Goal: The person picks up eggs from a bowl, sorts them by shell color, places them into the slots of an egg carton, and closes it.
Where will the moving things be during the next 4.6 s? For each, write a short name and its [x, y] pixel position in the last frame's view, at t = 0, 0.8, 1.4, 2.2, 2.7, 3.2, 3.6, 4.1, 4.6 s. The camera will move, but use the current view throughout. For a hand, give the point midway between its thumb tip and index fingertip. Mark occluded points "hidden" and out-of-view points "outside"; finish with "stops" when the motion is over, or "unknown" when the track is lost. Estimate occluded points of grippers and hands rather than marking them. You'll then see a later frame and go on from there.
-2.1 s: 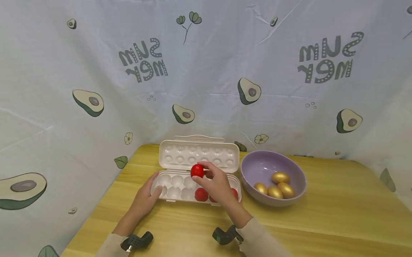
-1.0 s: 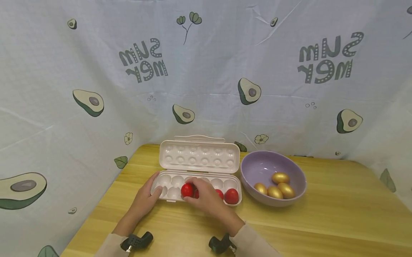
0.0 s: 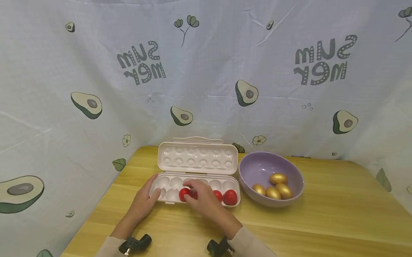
golden egg: [278, 179] [278, 179] [278, 179] [278, 179] [275, 179] [270, 180] stops
right hand: [190, 191] [230, 161] [264, 156] [283, 165] [284, 169] [280, 173] [278, 177] [278, 179] [275, 183]

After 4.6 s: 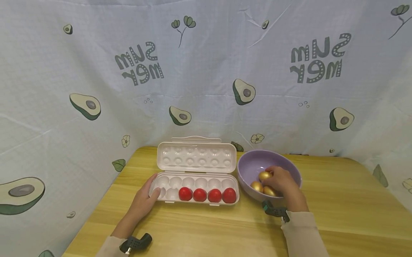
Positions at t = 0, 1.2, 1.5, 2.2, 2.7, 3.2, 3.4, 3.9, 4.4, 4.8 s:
golden egg: [266, 176] [264, 172] [264, 170] [260, 161] [250, 157] [239, 159] [236, 162] [233, 165] [231, 168] [229, 172]
right hand: [273, 180] [271, 176] [271, 173] [266, 162] [257, 157] [247, 160] [244, 162] [239, 165] [236, 170] [235, 175]

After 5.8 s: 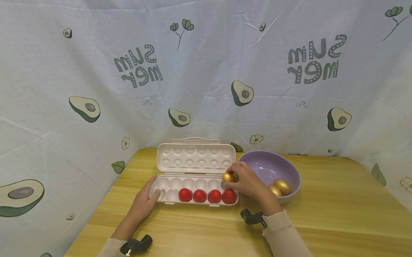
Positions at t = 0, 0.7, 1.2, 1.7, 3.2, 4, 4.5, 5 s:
right hand: [234, 181] [235, 179] [235, 179] [238, 170] [254, 171] [262, 178] [261, 182] [261, 185]

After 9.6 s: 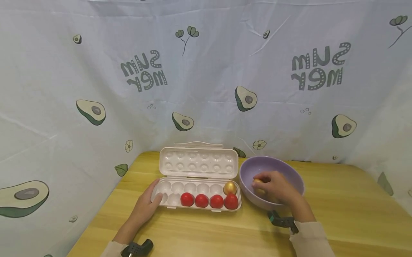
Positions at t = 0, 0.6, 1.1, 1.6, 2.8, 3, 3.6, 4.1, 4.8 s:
golden egg: [259, 188] [260, 178] [254, 171] [243, 169] [223, 177] [220, 181] [219, 184] [218, 184] [216, 188]
right hand: [262, 185] [264, 173] [260, 166] [250, 163] [228, 174] [224, 177] [222, 181] stops

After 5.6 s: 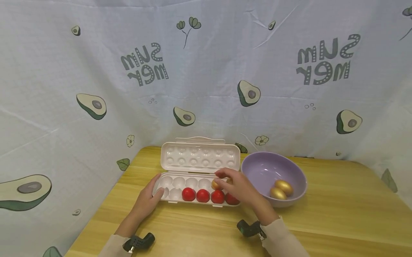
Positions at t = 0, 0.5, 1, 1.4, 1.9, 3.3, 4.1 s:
right hand: [223, 180] [237, 174] [249, 171] [257, 174] [263, 174] [272, 175] [278, 175]

